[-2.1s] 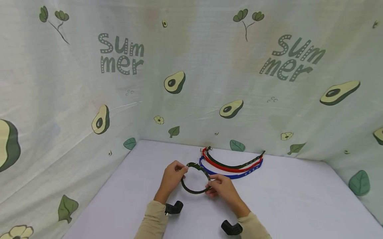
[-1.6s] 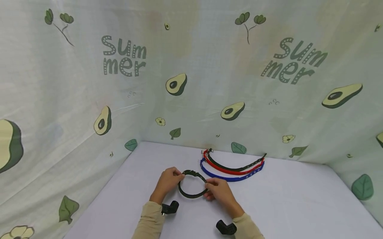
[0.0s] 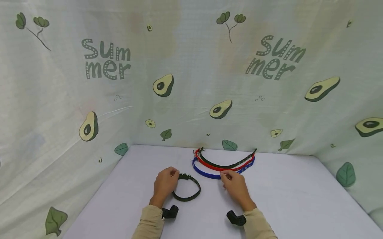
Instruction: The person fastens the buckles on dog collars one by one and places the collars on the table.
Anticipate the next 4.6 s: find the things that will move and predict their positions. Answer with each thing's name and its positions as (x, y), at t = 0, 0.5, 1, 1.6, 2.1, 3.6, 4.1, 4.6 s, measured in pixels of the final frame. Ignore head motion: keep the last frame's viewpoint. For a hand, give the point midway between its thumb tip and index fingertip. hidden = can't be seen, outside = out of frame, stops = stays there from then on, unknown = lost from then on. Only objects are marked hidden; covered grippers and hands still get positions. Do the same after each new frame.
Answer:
blue dog collar: (219, 177) (219, 177) (219, 177) (223, 177) (225, 177) (226, 180) (226, 181) (225, 184)
left hand: (178, 175) (196, 178) (208, 178) (214, 180) (215, 180) (212, 172) (210, 168) (204, 163)
right hand: (222, 177) (240, 174) (239, 175) (238, 177) (238, 178) (242, 177) stops

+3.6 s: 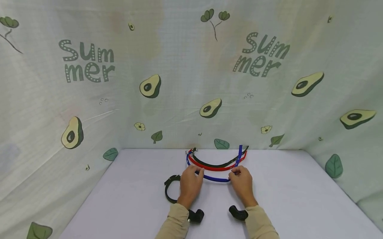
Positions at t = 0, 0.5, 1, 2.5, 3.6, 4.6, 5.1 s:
blue dog collar: (217, 180) (217, 182) (216, 184) (218, 195) (217, 202) (216, 210) (216, 211)
left hand: (204, 173) (202, 168) (195, 163) (197, 163) (199, 163) (207, 166) (210, 166)
right hand: (234, 175) (233, 174) (233, 172) (239, 174) (234, 171) (223, 175) (222, 175)

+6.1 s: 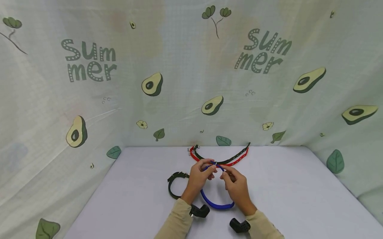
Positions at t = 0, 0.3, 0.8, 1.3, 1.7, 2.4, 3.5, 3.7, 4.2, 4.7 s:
blue dog collar: (218, 207) (219, 208) (221, 211) (220, 211) (220, 208) (221, 204) (222, 201) stops
left hand: (216, 165) (216, 166) (220, 171) (219, 171) (217, 168) (222, 171) (224, 170) stops
right hand: (223, 172) (223, 172) (220, 171) (220, 174) (222, 177) (227, 175) (235, 167) (236, 165) (231, 166) (235, 162)

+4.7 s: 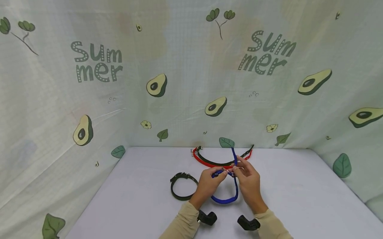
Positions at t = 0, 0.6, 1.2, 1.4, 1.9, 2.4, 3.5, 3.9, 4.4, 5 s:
blue dog collar: (224, 201) (224, 200) (223, 199) (223, 199) (224, 203) (227, 211) (226, 202) stops
right hand: (237, 163) (238, 167) (236, 170) (235, 170) (230, 171) (225, 172) (229, 173) (232, 171) (236, 169) (236, 169)

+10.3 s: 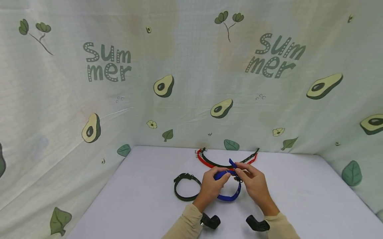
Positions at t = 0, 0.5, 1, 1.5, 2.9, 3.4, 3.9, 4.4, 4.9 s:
left hand: (232, 174) (229, 173) (228, 172) (228, 171) (229, 172) (229, 172) (229, 173) (227, 171) (223, 170)
right hand: (238, 168) (237, 169) (238, 170) (239, 171) (237, 174) (237, 174) (235, 175) (233, 174) (230, 177)

